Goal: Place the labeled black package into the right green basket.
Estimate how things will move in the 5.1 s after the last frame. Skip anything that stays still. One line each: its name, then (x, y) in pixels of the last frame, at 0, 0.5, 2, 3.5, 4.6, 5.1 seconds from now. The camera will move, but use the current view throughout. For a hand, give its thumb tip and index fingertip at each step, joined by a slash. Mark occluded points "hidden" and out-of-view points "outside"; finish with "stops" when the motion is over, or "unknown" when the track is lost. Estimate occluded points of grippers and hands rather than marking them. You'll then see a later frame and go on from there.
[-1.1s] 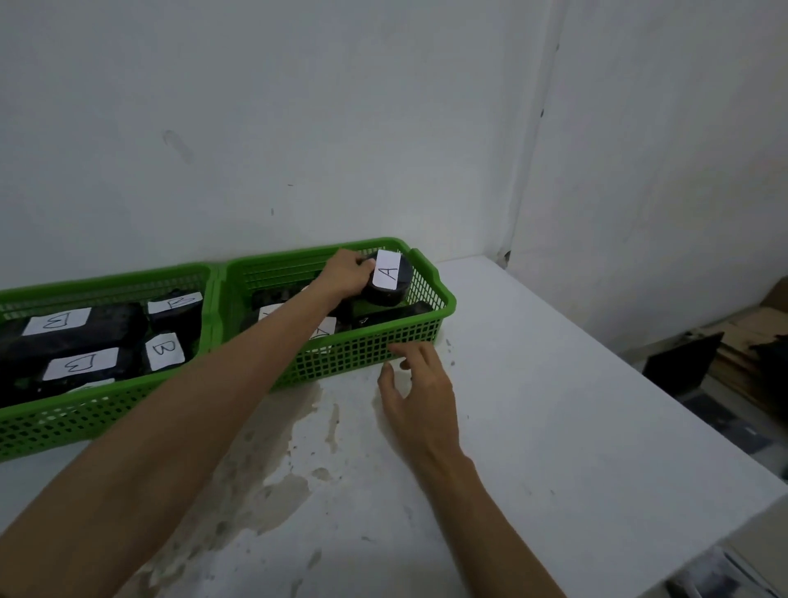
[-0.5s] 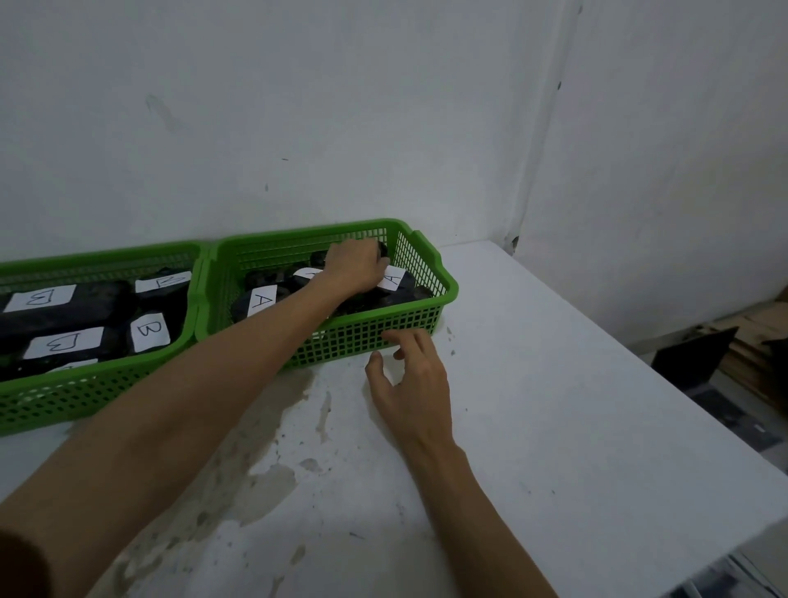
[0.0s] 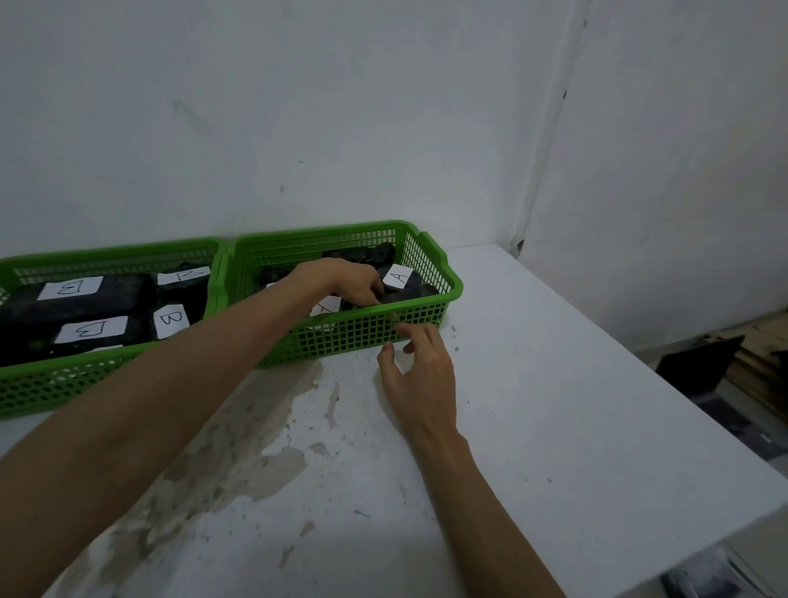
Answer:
long black package labeled A: (401, 295) (394, 244) (335, 269) (357, 288) stops
rounded black package labeled A: (359, 256) hidden hidden (324, 256) (162, 234) (282, 210)
left hand: (386, 311)/(379, 307) (380, 236)/(369, 252) (307, 267)/(295, 258) (320, 301)/(304, 278) (286, 268)/(271, 234) (289, 282)/(257, 237)
right hand: (386, 345)/(394, 325) (389, 336)/(401, 319) (391, 287)/(382, 249) (365, 266)/(355, 247) (312, 269)/(337, 188) (361, 230)/(352, 195)

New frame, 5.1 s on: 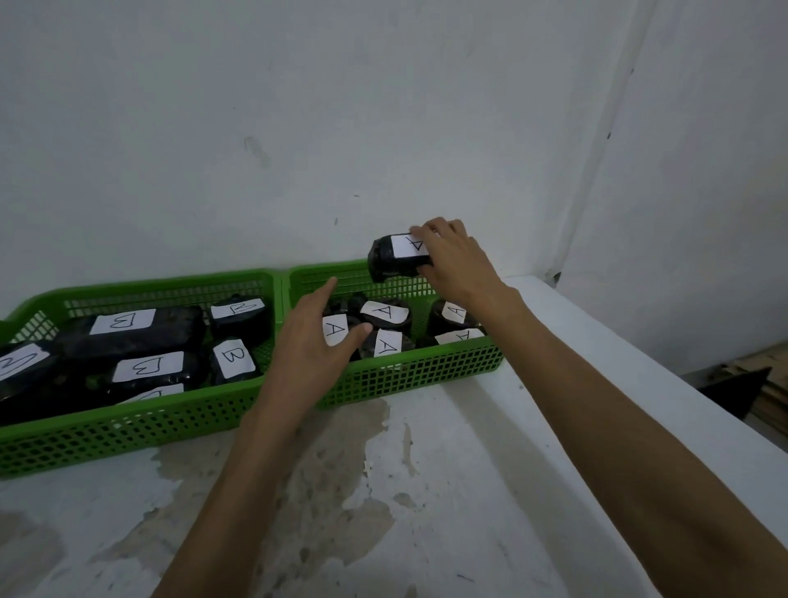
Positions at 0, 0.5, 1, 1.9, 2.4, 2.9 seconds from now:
rounded black package labeled A: (404, 254) (412, 286) (464, 282) stops
flat black package labeled A: (336, 306) (336, 306) (341, 285) (348, 257) (368, 273) (359, 268)
left hand: (370, 322)/(332, 274) (373, 329)/(344, 290) (359, 298)/(350, 280) (356, 269)/(336, 245) (344, 301)/(360, 269) (342, 286)/(344, 240)
right hand: (426, 266)/(416, 230) (428, 298)/(418, 274) (407, 302)/(409, 288) (417, 292)/(421, 273) (371, 309)/(378, 264) (383, 296)/(397, 237)

